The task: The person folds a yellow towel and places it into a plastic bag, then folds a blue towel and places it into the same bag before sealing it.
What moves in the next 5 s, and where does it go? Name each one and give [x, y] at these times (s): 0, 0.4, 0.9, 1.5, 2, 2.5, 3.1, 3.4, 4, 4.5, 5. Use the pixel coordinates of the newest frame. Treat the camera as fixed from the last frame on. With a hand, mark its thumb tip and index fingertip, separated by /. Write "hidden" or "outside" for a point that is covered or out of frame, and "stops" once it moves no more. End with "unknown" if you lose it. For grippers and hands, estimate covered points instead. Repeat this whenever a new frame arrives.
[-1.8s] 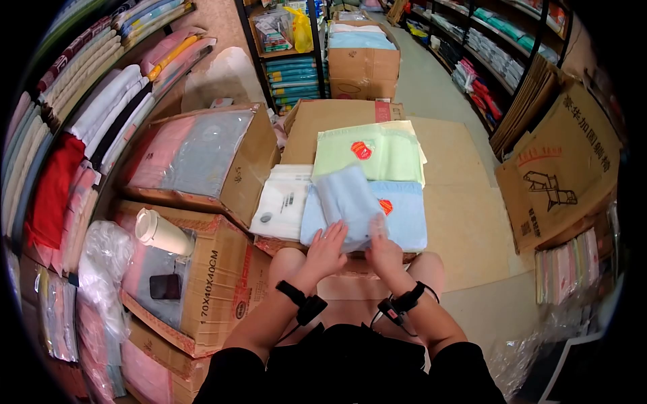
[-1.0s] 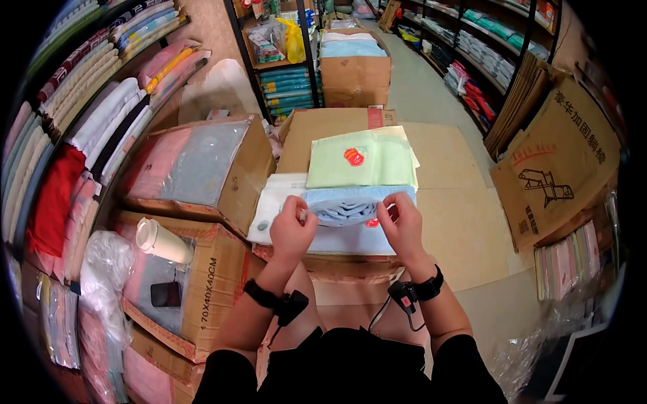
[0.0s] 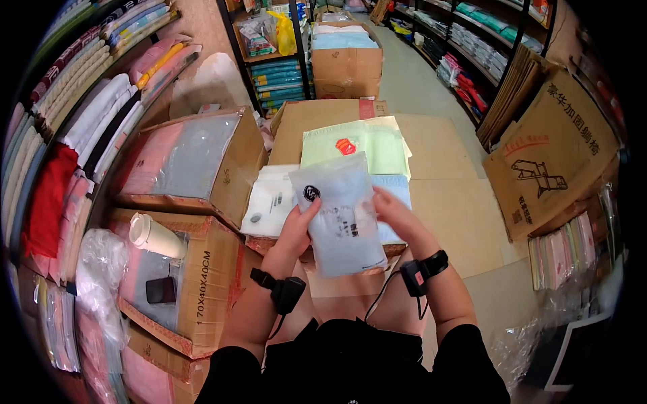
frosted plastic bag with folded blue towel: [340, 216] [344, 204] [338, 227] [347, 260] [349, 271] [343, 249] [338, 273] [336, 285] [349, 277] [351, 272] [363, 261]
left hand: [320, 199]/[324, 193] [319, 203]/[324, 197] [330, 237]/[328, 239] [330, 252]/[331, 237] [326, 255]/[330, 249] [323, 249]/[330, 242] [340, 259]/[342, 254] [331, 259]/[330, 257] [330, 258]/[329, 256] [327, 254]/[329, 250] [359, 257]/[354, 252]
right hand: [373, 189]/[367, 188] [356, 196]/[354, 190] [358, 238]/[363, 236] [365, 250]/[363, 233] [365, 255]/[362, 246] [364, 250]/[361, 247] [352, 259]/[358, 252] [357, 260]/[362, 254] [382, 249]/[384, 249] [387, 243]/[389, 245] [377, 249]/[381, 248]

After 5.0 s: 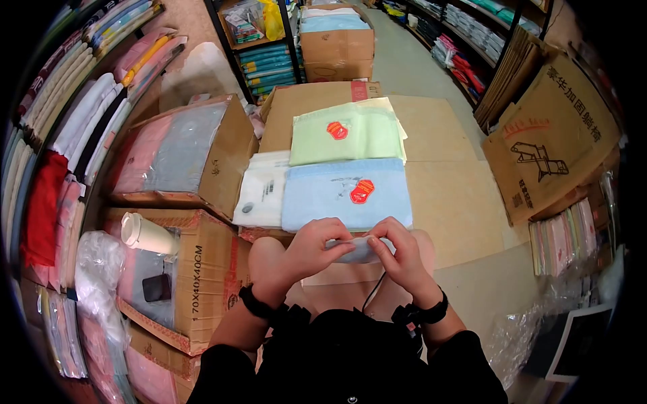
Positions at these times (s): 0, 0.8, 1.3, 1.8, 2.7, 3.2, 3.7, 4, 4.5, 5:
frosted plastic bag with folded blue towel: [356, 251] [354, 261] [345, 254] [331, 262] [338, 264] [344, 252] [340, 250] [330, 255] [324, 250] [346, 264]
left hand: [351, 247]/[346, 242] [351, 246]/[345, 245] [330, 247]/[324, 244] [328, 254]/[319, 251] [308, 261]/[298, 262] [291, 249]/[285, 246] [315, 242]/[320, 235] [319, 247]/[323, 239] [289, 233]/[290, 230] [351, 254]/[344, 250]
right hand: [370, 239]/[374, 237] [363, 242]/[368, 241] [358, 236]/[362, 233] [337, 247]/[340, 245] [371, 239]/[375, 238] [393, 222]/[393, 227] [374, 219]/[382, 209] [337, 243]/[342, 239] [377, 227]/[384, 226] [353, 244]/[362, 243]

